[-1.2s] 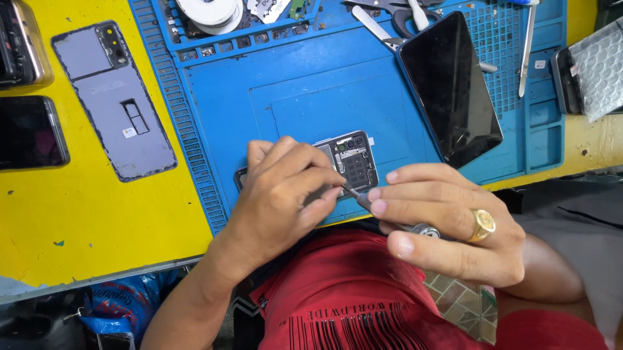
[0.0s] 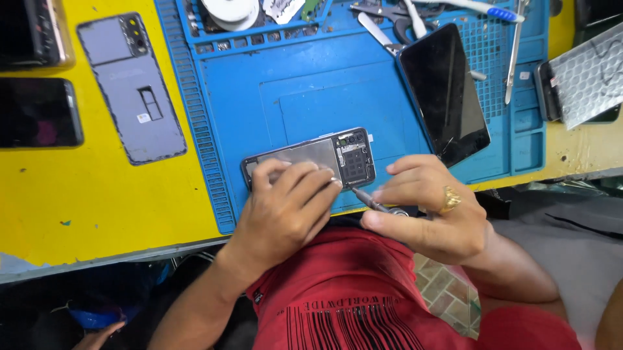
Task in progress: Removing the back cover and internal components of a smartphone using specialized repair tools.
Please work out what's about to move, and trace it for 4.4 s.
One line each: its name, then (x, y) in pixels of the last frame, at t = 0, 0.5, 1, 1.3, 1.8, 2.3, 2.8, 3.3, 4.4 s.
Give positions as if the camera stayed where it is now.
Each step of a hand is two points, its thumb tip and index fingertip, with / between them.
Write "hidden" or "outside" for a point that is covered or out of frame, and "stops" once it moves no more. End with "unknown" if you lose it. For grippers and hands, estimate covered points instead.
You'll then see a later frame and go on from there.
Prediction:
precision screwdriver: (382, 206) (423, 223) hidden hidden hidden hidden (565, 63) stops
black-screen smartphone with blue edges: (443, 95) (443, 95) (443, 95) (443, 95) (443, 95) (442, 100) (304, 23) outside outside
left hand: (335, 194)/(337, 187) (341, 206)/(351, 195) (342, 208)/(350, 197) (341, 210)/(353, 194) (342, 206)/(348, 196) (368, 125)/(364, 130) (327, 150)/(330, 38) outside outside
right hand: (372, 220)/(368, 212) (387, 212)/(371, 205) (388, 202)/(371, 205) (365, 205)/(373, 199) (492, 32)/outside (442, 89)/(469, 22) outside/(355, 4) (281, 44)/(322, 82) (288, 81)/(281, 42)

